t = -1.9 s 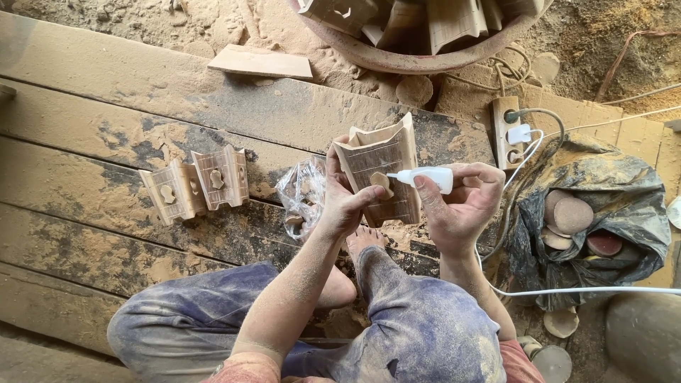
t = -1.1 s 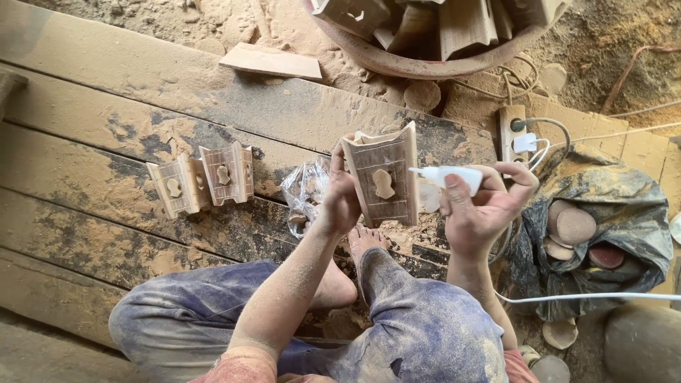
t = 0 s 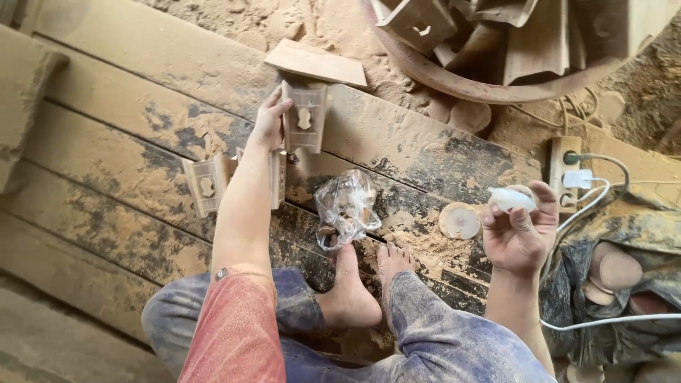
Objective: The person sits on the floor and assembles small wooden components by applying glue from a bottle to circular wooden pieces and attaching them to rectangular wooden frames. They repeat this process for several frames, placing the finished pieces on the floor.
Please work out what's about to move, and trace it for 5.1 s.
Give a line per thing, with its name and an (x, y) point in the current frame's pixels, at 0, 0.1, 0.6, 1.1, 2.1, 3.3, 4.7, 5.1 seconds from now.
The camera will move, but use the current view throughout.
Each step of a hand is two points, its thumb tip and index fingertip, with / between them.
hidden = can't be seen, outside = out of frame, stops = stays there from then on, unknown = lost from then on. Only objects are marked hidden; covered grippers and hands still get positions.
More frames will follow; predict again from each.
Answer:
white glue bottle: (512, 199) (521, 197) (490, 186) (436, 185) stops
hollow wooden frame: (417, 23) (417, 23) hidden hidden hidden (437, 95) (484, 203) (487, 198)
small rounded wooden ornament: hidden hidden hidden hidden hidden (488, 190) (518, 218) (507, 217)
clear plastic bag of wooden pieces: (346, 207) (346, 207) (346, 207) (353, 196) (373, 201) (385, 233) stops
left hand: (291, 102)/(285, 83) (291, 100)/(285, 83) (281, 99)/(267, 80) (377, 220)/(370, 210) (377, 216)/(389, 204) (413, 124)/(405, 114) (493, 240)/(445, 206) (485, 233)/(444, 180)
right hand: (521, 209)/(534, 187) (517, 208)/(539, 188) (477, 187)/(493, 181) (429, 188)/(438, 181) (382, 228)/(391, 206) (478, 192)/(485, 188) (526, 225)/(503, 222) (515, 225)/(499, 227)

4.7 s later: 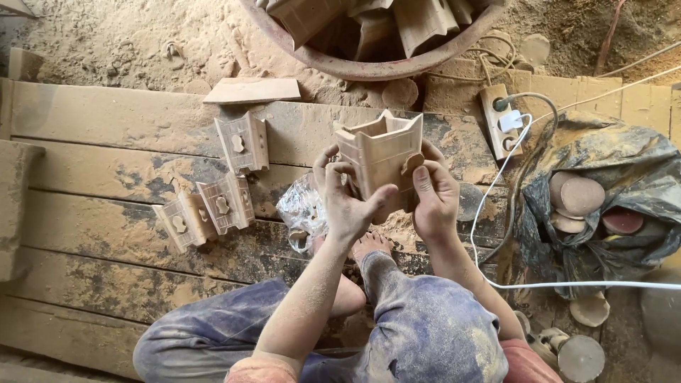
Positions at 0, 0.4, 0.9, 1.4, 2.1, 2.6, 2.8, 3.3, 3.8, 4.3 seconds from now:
hollow wooden frame: (381, 160) (382, 154) (378, 154) (372, 165) (363, 175) (372, 177) (371, 177) (364, 174) (307, 158) (326, 166)
small rounded wooden ornament: (413, 164) (406, 166) (395, 175) (385, 182) (374, 188) (378, 187) (376, 187) (370, 181) (308, 157) (328, 167)
left hand: (396, 189)/(354, 173) (385, 185)/(346, 151) (385, 192)/(352, 158) (367, 188)/(327, 146) (365, 185)/(323, 148) (379, 197)/(330, 140) (376, 197)/(330, 134) (370, 191)/(325, 138) (313, 162)/(268, 138) (332, 173)/(289, 141)
right hand: (420, 168)/(404, 172) (413, 171)/(403, 178) (430, 173)/(420, 181) (393, 186)/(399, 191) (372, 201)/(373, 179) (375, 199)/(380, 182) (375, 199)/(377, 180) (372, 192)/(371, 174) (388, 169)/(383, 145) (376, 184)/(391, 159)

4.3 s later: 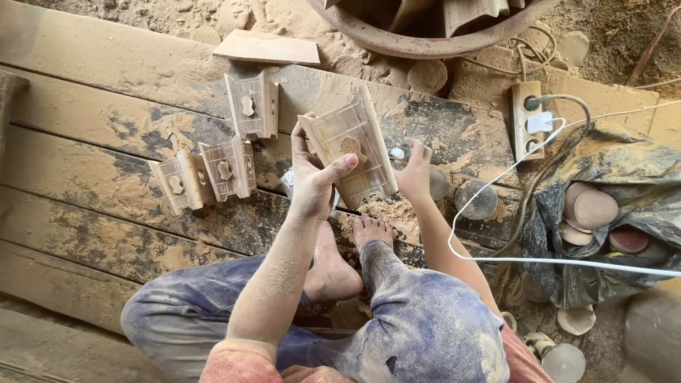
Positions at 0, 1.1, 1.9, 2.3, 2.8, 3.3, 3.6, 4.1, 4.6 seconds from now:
white glue bottle: (398, 154) (427, 175) (421, 174) (420, 175) (420, 174) (423, 177) (427, 177) (446, 175) (442, 175)
hollow wooden frame: (350, 148) (376, 160) (372, 156) (373, 159) (376, 158) (379, 160) (380, 161) (383, 163) (385, 162)
small rounded wooden ornament: (352, 150) (369, 164) (371, 166) (372, 167) (372, 167) (376, 168) (376, 167) (378, 165) (387, 163)
left hand: (357, 158)/(312, 115) (371, 169)/(332, 117) (376, 173)/(332, 124) (375, 175)/(335, 129) (375, 175)/(340, 131) (378, 174)/(343, 129) (379, 174)/(345, 130) (381, 176)/(344, 129) (362, 163)/(342, 125)
right hand: (387, 169)/(408, 145) (428, 181)/(441, 166) (417, 177)/(450, 164) (413, 173)/(447, 164) (413, 173)/(448, 164) (415, 174)/(452, 166) (418, 175)/(457, 165) (441, 169)/(482, 163) (438, 170)/(467, 161)

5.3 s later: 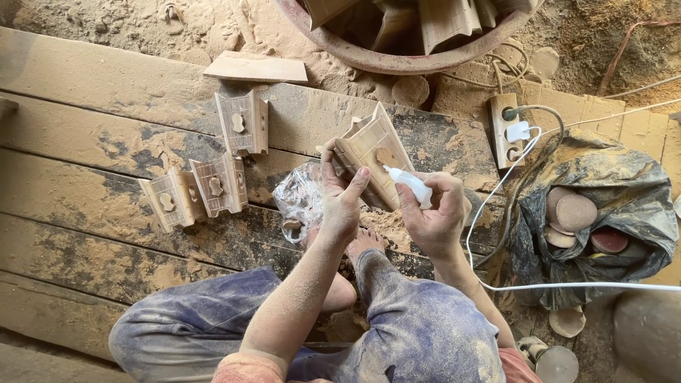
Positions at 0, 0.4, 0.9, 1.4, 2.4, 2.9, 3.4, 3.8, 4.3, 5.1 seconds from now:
white glue bottle: (410, 185) (408, 187) (434, 184) (434, 166) (433, 145) (370, 173) stops
hollow wooden frame: (372, 160) (373, 159) (332, 176) (170, 132) (182, 118) stops
hollow wooden frame: hidden hidden hidden hidden hidden outside outside (355, 166) (273, 179) (284, 177)
small rounded wooden ornament: (384, 159) (386, 158) (333, 174) (175, 132) (178, 124) stops
left hand: (365, 168)/(336, 142) (368, 169)/(339, 143) (313, 167)/(299, 139) (163, 133)/(151, 120) (153, 130)/(150, 123) unknown
right hand: (398, 185)/(428, 186) (394, 183)/(420, 188) (435, 175)/(469, 176) (449, 163)/(466, 156) (424, 159)/(432, 150) (363, 184)/(370, 175) (391, 189)/(389, 173) (387, 158)/(381, 145) (317, 196)/(313, 171) (300, 213)/(310, 197)

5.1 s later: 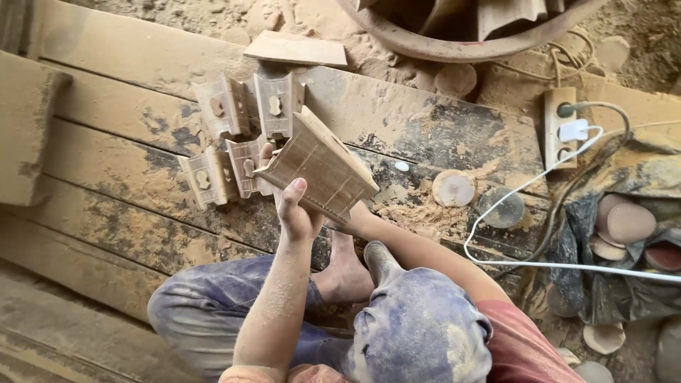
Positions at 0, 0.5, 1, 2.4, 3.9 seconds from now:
hollow wooden frame: (317, 167) (377, 175) (387, 162) (425, 151) (415, 160)
small rounded wooden ornament: hidden hidden hidden (445, 168) (423, 171)
left hand: (304, 179)/(272, 146) (362, 177)/(345, 129) (394, 172)/(359, 134) (432, 194)/(390, 106) (420, 176)/(395, 113)
right hand: (331, 204)/(341, 189) (414, 226)/(417, 226) (435, 205)/(435, 193) (458, 168)/(473, 169) (417, 191)/(435, 167)

